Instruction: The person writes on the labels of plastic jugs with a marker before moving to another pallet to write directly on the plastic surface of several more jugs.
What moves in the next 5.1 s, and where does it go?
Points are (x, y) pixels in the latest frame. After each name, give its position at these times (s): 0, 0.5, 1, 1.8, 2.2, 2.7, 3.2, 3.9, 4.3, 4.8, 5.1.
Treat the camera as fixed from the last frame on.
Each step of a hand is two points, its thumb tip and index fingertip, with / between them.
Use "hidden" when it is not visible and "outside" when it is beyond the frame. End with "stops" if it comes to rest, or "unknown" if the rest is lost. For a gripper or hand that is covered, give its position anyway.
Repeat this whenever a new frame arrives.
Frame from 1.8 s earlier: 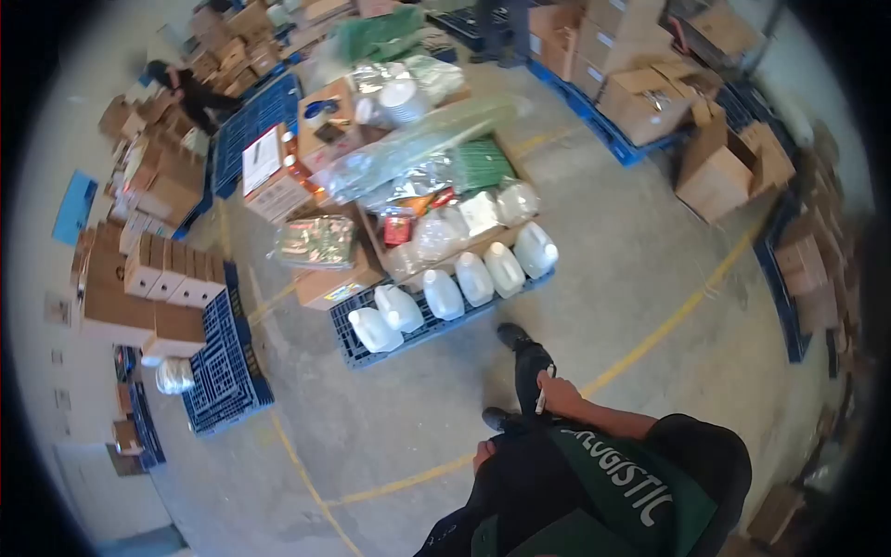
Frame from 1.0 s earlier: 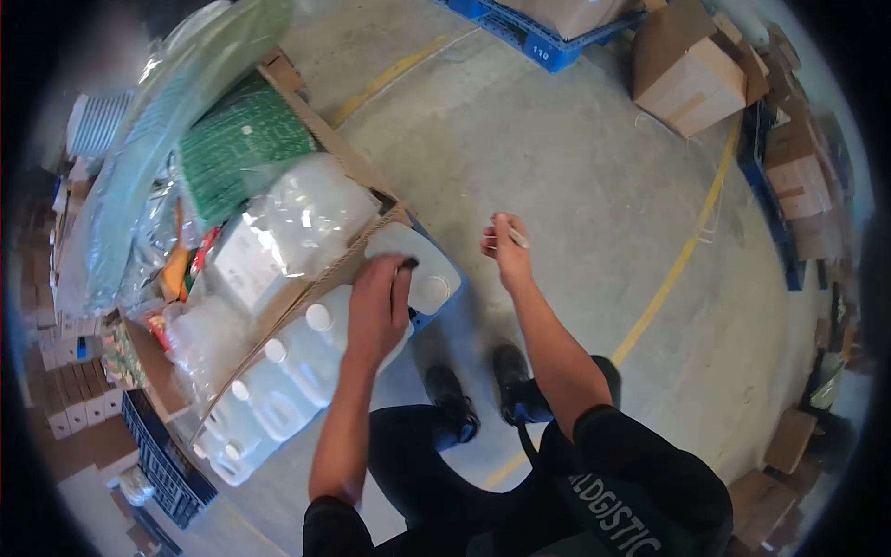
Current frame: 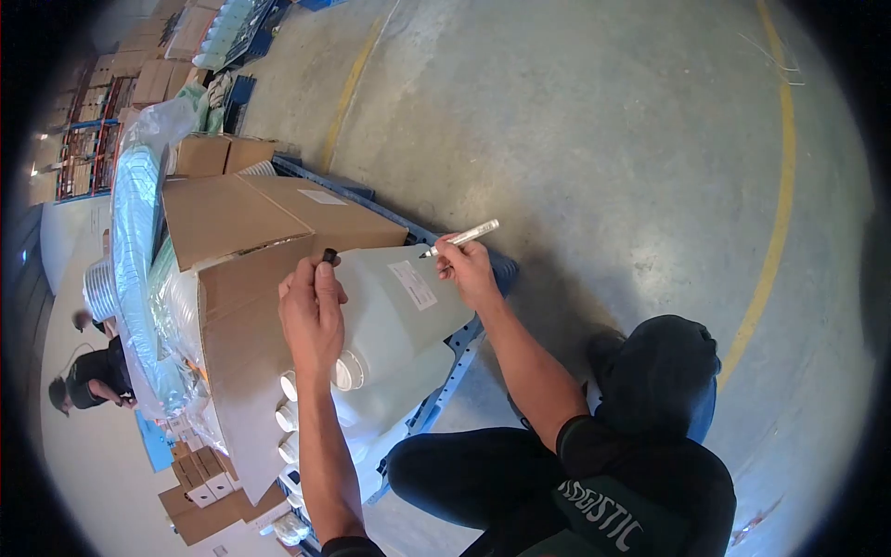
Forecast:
black marker cap: (330, 256) (321, 259) (318, 260) (315, 263) (314, 264) stops
left hand: (327, 264)/(337, 269) (317, 266)/(332, 266) (314, 266)/(329, 264) stops

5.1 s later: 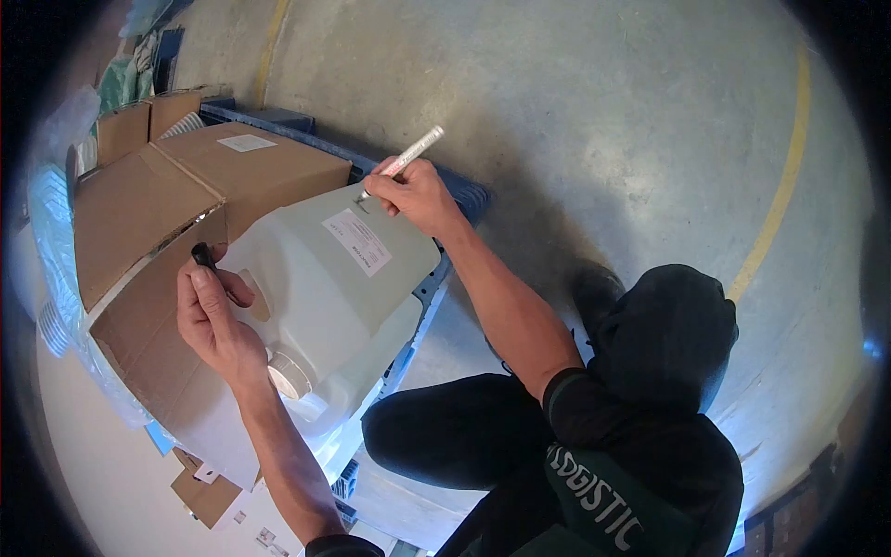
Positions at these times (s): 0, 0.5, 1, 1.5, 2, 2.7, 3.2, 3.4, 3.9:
white permanent marker: (404, 160) (403, 160) (412, 168) (417, 167) (421, 166) (425, 166) (427, 167) (428, 168) (447, 178)
right hand: (369, 181)/(373, 188) (371, 181)/(374, 189) (373, 185)/(375, 187) (379, 182)/(380, 184) (383, 180)/(386, 181) (390, 181)/(393, 182) (392, 180)/(397, 182) (394, 181)/(399, 181) (406, 188)/(411, 181)

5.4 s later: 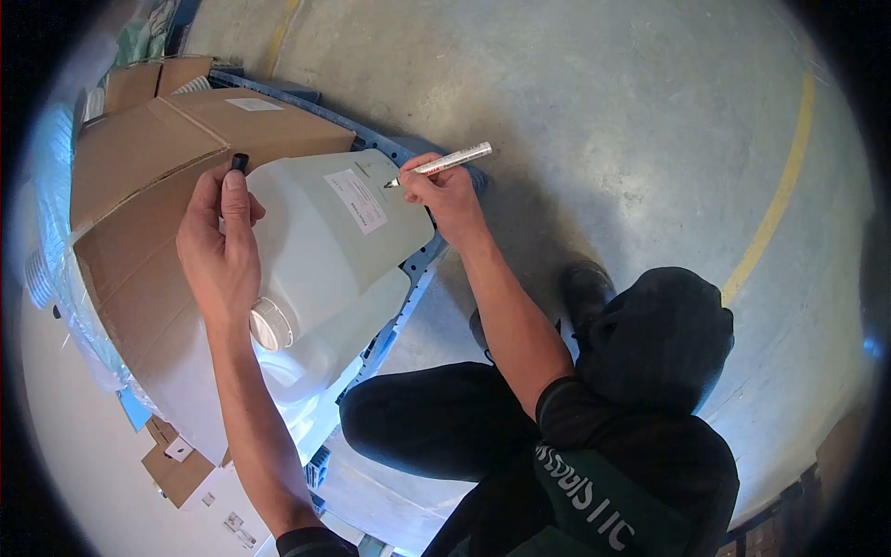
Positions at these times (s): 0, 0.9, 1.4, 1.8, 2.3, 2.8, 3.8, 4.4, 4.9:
white permanent marker: (440, 164) (444, 162) (444, 163) (447, 162) (448, 183) (457, 180) (461, 179) (421, 228) (471, 249)
black marker cap: (239, 163) (237, 163) (236, 164) (236, 163) (235, 163) (232, 164) (230, 163) (230, 152) (174, 323)
right hand: (405, 178)/(403, 178) (411, 173)/(409, 175) (409, 176)/(407, 176) (413, 178)/(412, 179) (410, 199)/(410, 196) (421, 190)/(419, 190) (426, 186)/(425, 187) (399, 213)/(423, 174) (464, 241)/(445, 222)

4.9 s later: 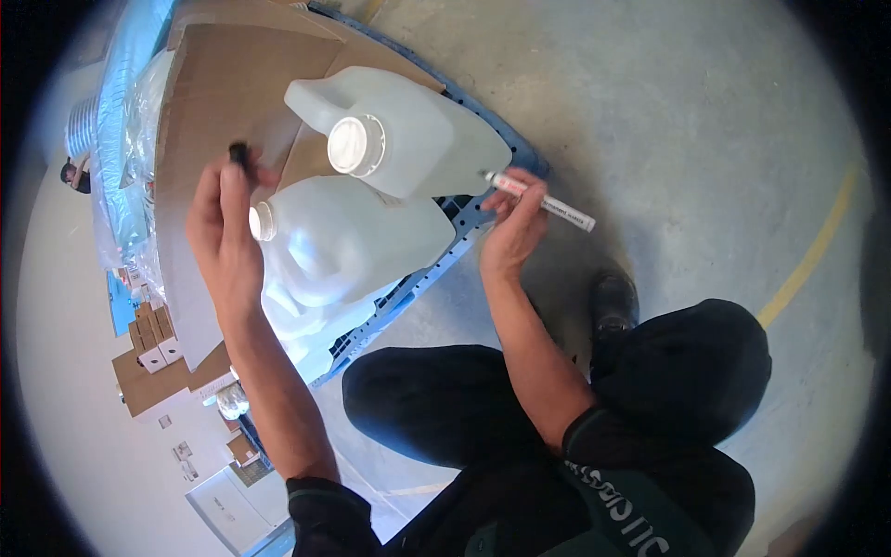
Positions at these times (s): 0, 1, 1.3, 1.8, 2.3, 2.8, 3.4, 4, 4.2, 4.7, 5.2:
white permanent marker: (539, 201) (451, 211) (455, 210) (460, 209) (467, 208) (472, 207) (482, 202) (487, 201) (464, 209) (435, 218) (435, 215)
black marker cap: (239, 153) (304, 212) (306, 212) (306, 210) (307, 211) (306, 210) (306, 210) (308, 261) (332, 284) (326, 289) (372, 288)
translucent jug with small white cap: (348, 234) (353, 238) (356, 237) (356, 236) (358, 236) (358, 235) (361, 233) (372, 257) (369, 265) (363, 267) (398, 273)
left hand: (234, 162)/(259, 147) (305, 220)/(310, 218) (308, 219)/(312, 219) (308, 219)/(313, 219) (307, 218)/(313, 215) (306, 218)/(312, 213) (305, 213)/(308, 216) (307, 271)/(311, 265) (325, 289)/(327, 281) (321, 297)/(330, 285) (361, 299)/(370, 285)
right hand: (537, 188)/(520, 172) (415, 223)/(416, 220) (421, 225)/(422, 224) (428, 221)/(429, 215) (436, 216)/(436, 214) (442, 215)/(442, 212) (452, 214)/(450, 212) (454, 211)/(450, 209) (430, 220)/(429, 216) (395, 243)/(397, 233) (387, 242)/(390, 227)

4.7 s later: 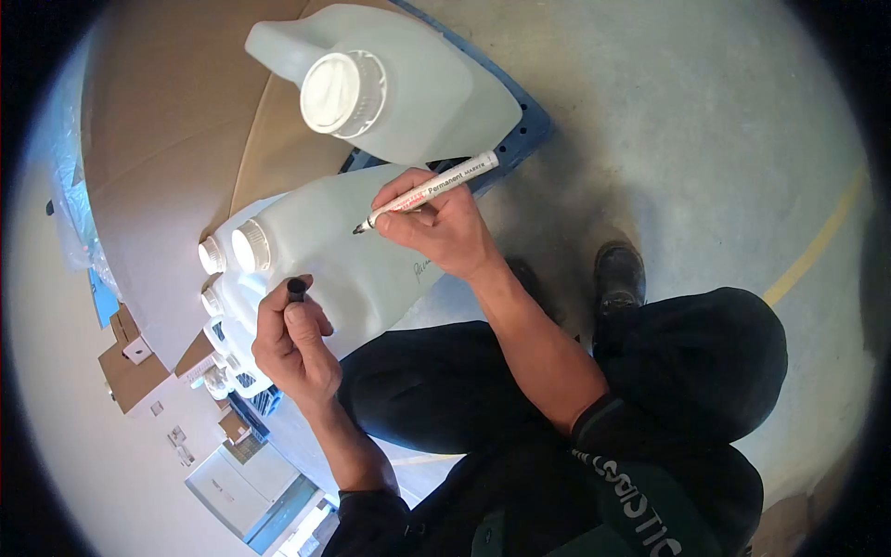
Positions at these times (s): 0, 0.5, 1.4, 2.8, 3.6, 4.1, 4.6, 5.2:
white permanent marker: (429, 191) (429, 188) (413, 170) (405, 178) (410, 189) (419, 179) (423, 174) (537, 165)
black marker cap: (297, 288) (354, 284) (333, 280) (299, 288) (292, 286) (286, 286) (285, 286) (214, 281)
translucent jug with small white cap: (341, 255) (379, 256) (367, 251) (347, 250) (342, 251) (339, 251) (337, 251) (348, 245)
left hand: (290, 301)/(301, 282) (340, 301)/(351, 279) (323, 294)/(337, 274) (292, 302)/(310, 281) (283, 303)/(304, 283) (280, 301)/(299, 281) (278, 301)/(293, 279) (200, 298)/(233, 270)
right hand: (379, 224)/(380, 210) (369, 224)/(373, 205) (359, 205)/(365, 188) (350, 203)/(354, 187) (357, 221)/(364, 206) (367, 209)/(373, 197) (372, 201)/(377, 194) (448, 167)/(461, 163)

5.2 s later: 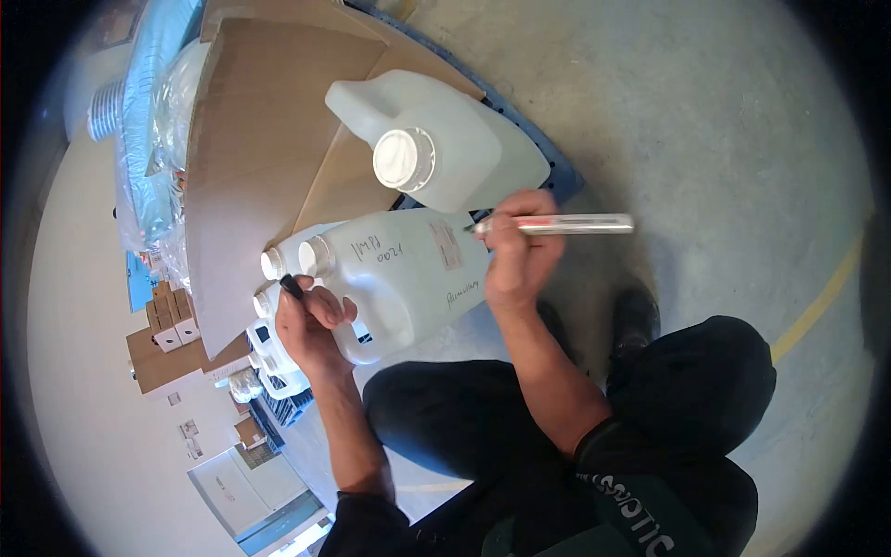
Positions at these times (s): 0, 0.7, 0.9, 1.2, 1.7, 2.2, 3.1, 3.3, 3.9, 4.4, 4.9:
white permanent marker: (551, 226) (479, 318) (448, 371) (477, 343) (440, 317) (436, 312) (451, 303) (452, 302) (460, 300) (464, 298) (413, 312)
black marker cap: (291, 285) (171, 317) (297, 297) (262, 304) (279, 334) (293, 334) (293, 337) (293, 337) (293, 337) (293, 337) (271, 331)
translucent jug with small white cap: (400, 276) (394, 210) stops
translucent jug with small white cap: (290, 260) (290, 260) (290, 260) (307, 341) (316, 365) (335, 355) (341, 354) (341, 354) (343, 354) (343, 353) (325, 349)
left hand: (277, 297)/(309, 280) (183, 315)/(203, 296) (283, 305)/(294, 298) (256, 308)/(280, 302) (273, 343)/(292, 327) (294, 345)/(303, 325) (294, 347)/(302, 327) (294, 347)/(302, 327) (295, 347)/(302, 327) (295, 348)/(302, 326) (265, 341)/(282, 321)
right hand: (486, 224)/(495, 221) (461, 310)/(458, 286) (421, 354)/(425, 320) (458, 328)/(458, 326) (413, 313)/(414, 308) (405, 315)/(404, 309) (419, 306)/(421, 299) (421, 305)/(423, 298) (429, 301)/(429, 297) (434, 299)/(436, 295) (378, 315)/(382, 303)

